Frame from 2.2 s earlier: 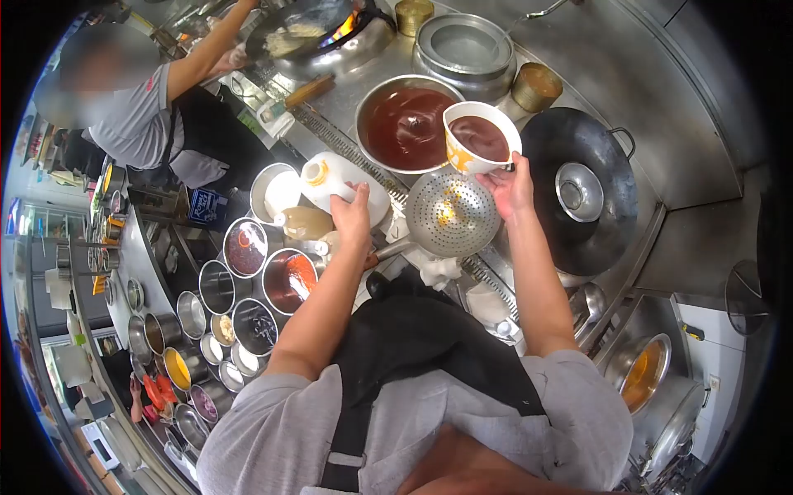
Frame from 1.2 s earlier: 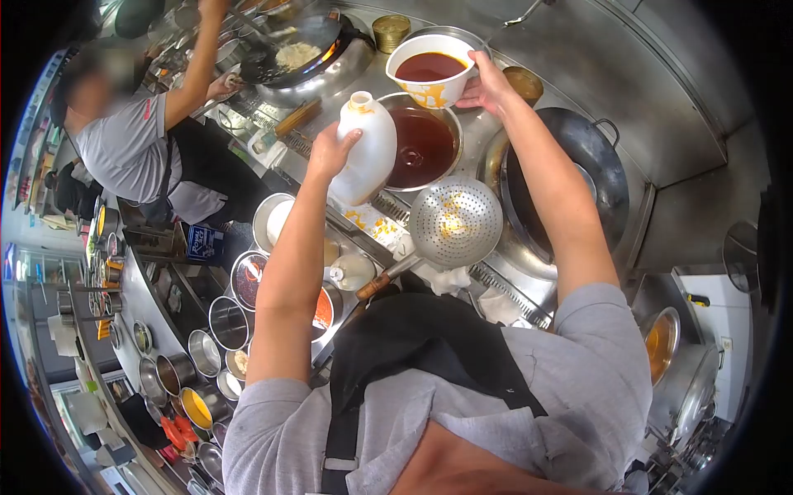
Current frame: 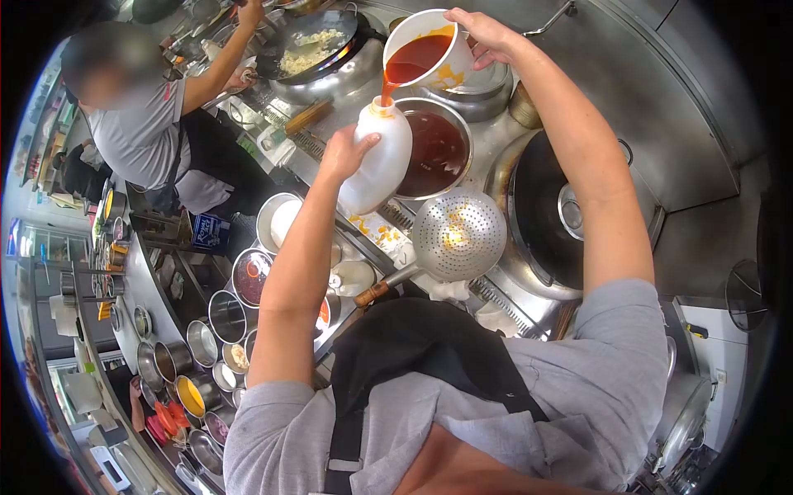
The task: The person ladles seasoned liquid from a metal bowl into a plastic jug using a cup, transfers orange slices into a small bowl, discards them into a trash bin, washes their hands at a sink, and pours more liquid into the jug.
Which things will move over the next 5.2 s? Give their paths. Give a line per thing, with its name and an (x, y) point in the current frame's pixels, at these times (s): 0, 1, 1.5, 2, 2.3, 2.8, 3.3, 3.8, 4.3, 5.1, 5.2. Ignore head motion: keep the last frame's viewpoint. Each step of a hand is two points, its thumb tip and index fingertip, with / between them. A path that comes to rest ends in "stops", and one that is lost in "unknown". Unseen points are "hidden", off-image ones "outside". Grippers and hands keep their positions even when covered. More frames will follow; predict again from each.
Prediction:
white plastic jug: (377, 156) (377, 157) (376, 157) (376, 158) (378, 158) (379, 158) (381, 158) (379, 158) (371, 151) (359, 149) (360, 150)
white sauce-stained paper cup: (428, 51) (429, 40) (425, 36) (418, 35) (413, 36) (405, 40) (393, 48) (430, 85) (431, 125) (423, 147) (426, 144)
left hand: (379, 137)/(366, 133) (378, 138)/(366, 135) (378, 138)/(366, 136) (378, 138)/(367, 137) (379, 138)/(366, 137) (379, 139)/(367, 137) (381, 139)/(367, 137) (373, 143)/(362, 143) (360, 136)/(351, 144) (350, 132)/(337, 144) (351, 134)/(338, 144)
right hand: (444, 13)/(446, 27) outside/(440, 16) outside/(427, 13) outside/(420, 10) outside/(414, 7) (388, 5)/(407, 8) (374, 23)/(397, 16) (445, 76)/(451, 68) (430, 148)/(435, 118) (436, 140)/(448, 144) (441, 140)/(445, 144)

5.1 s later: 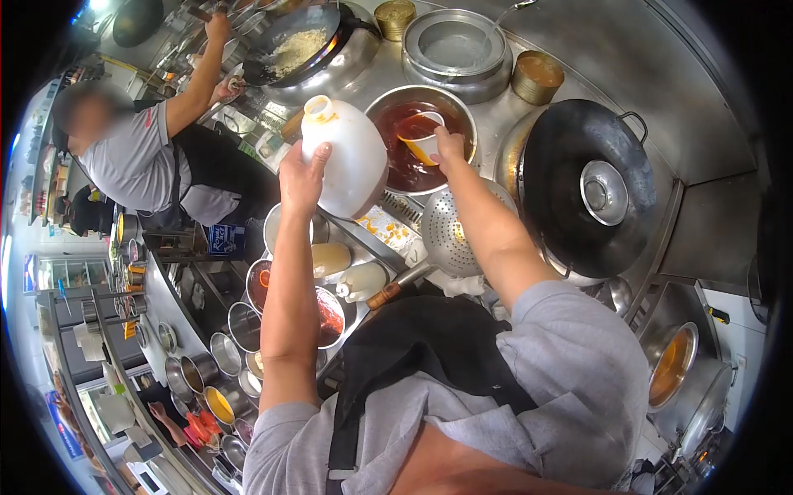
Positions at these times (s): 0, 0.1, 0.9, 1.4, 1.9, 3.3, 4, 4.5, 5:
white plastic jug: (346, 157) (347, 158) (373, 161) stops
white sauce-stained paper cup: (423, 137) (425, 135) (429, 65) (410, 54) (406, 48) (400, 26) (392, 22) (387, 27) (371, 37)
left hand: (332, 142)/(322, 154) (334, 143)/(324, 155) (365, 151)/(354, 152) (369, 148)/(359, 146) stops
right hand: (434, 129)/(449, 131) (440, 129)/(445, 132) (465, 35)/(456, 50) (435, 11)/(429, 28) (420, 2)/(422, 18) outside/(418, 1) outside outside (340, 2)/outside

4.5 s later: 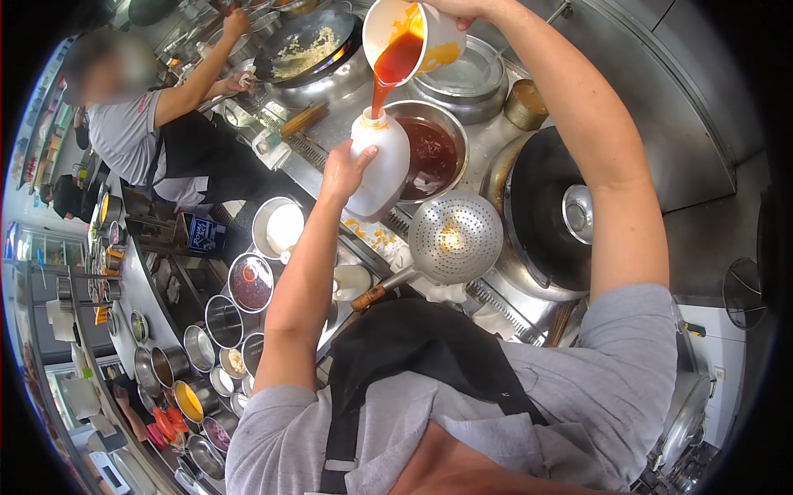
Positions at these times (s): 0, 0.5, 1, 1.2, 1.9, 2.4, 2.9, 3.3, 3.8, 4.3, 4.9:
white plastic jug: (378, 165) (378, 166) (378, 166) (377, 165) (378, 162) (364, 146) (362, 152) (370, 160) (379, 164) stops
white sauce-stained paper cup: (413, 40) (399, 46) (377, 56) (373, 66) (431, 122) (432, 141) (424, 154) (422, 130) (425, 73) (419, 60) (417, 56)
left hand: (376, 149)/(364, 148) (376, 149)/(364, 150) (376, 151)/(362, 150) (375, 152)/(362, 151) (369, 148)/(362, 154) (351, 131)/(341, 143) (350, 137)/(340, 149) (360, 148)/(350, 157) (371, 152)/(363, 160) (377, 153)/(367, 152) (378, 152)/(368, 151)
right hand: outside/(419, 11) (381, 10)/(404, 12) (357, 32)/(381, 27) (354, 44)/(372, 32) (440, 125)/(454, 102) (433, 165)/(440, 133) (422, 153)/(442, 145) (448, 129)/(443, 129) (461, 45)/(448, 60) (443, 21)/(436, 39) (434, 15)/(432, 37)

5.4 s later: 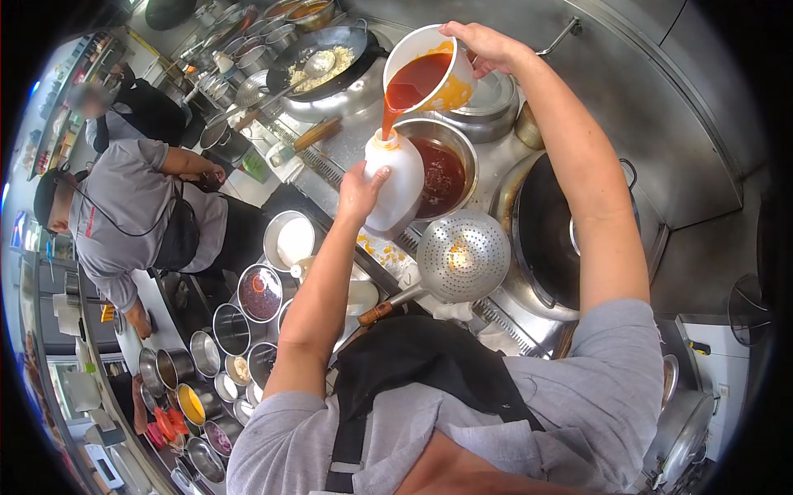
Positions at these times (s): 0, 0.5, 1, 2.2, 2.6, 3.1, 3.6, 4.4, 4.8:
white plastic jug: (393, 184) (393, 183) (395, 183) (393, 185) (393, 185) (394, 185) (394, 187) (395, 174) (383, 163)
white sauce-stained paper cup: (429, 71) (429, 62) (431, 56) (416, 67) (409, 73) (396, 85) (388, 97) (445, 155) (442, 163)
left hand: (389, 170)/(379, 170) (390, 170)/(379, 169) (390, 170)/(379, 170) (391, 171)/(380, 170) (390, 172)/(378, 172) (391, 170)/(382, 171) (390, 172)/(382, 173) (386, 161)/(379, 166) (369, 146)/(365, 152)
right hand: (441, 29)/(439, 48) (437, 21)/(441, 41) (440, 11)/(444, 39) (400, 28)/(417, 37) (389, 36)/(413, 39) (374, 56)/(391, 50) (374, 79)/(382, 57) (444, 179)/(452, 145) (439, 187)/(448, 154)

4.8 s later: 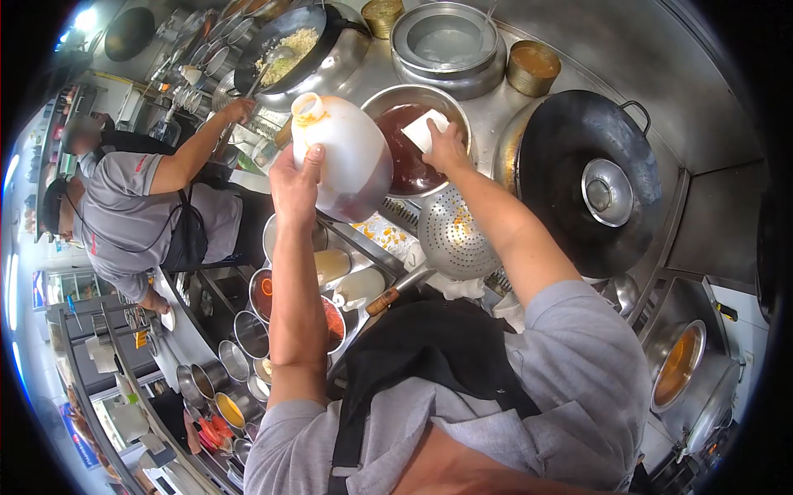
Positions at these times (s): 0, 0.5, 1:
white plastic jug: (343, 158) (344, 167) (360, 177)
white sauce-stained paper cup: (426, 131) (410, 145) (401, 78)
left hand: (321, 145)/(322, 150) (325, 157)/(324, 160) (350, 168)/(347, 169)
right hand: (428, 159)/(431, 120) (423, 136)/(430, 139) (433, 48)/(427, 61)

